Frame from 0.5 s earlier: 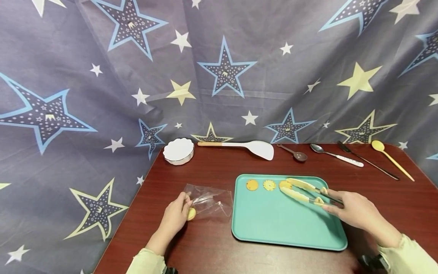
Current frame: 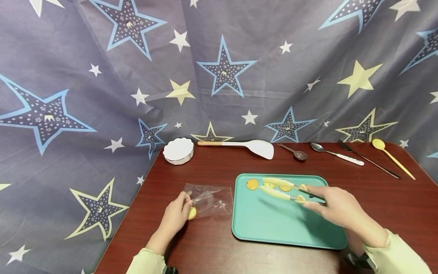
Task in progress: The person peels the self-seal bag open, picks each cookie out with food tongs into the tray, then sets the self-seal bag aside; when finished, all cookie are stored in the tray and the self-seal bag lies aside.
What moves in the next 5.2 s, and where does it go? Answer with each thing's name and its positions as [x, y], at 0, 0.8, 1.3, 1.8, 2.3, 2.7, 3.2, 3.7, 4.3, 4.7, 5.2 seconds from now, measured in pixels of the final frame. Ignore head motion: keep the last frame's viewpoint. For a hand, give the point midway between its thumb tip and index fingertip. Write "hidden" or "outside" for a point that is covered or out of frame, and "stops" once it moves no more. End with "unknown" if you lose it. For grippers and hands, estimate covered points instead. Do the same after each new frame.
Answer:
yellow-tipped food tongs: [298, 193] [249, 203] [233, 205] [224, 205] [223, 205] [232, 205] [257, 200] [306, 196] [341, 199] [345, 198] [372, 197]
pale yellow round cookie: [191, 213] [191, 213] [191, 213] [191, 213] [194, 212] [201, 209] [223, 201] [267, 186] [302, 186] stops
left hand: [187, 201] [188, 202] [188, 201] [189, 202] [189, 202] [189, 203] [189, 202] [188, 201] [186, 200] [188, 202] [195, 209]
right hand: [298, 195] [248, 203] [232, 204] [223, 205] [222, 205] [232, 203] [258, 200] [304, 197] [340, 201] [344, 199] [367, 197]

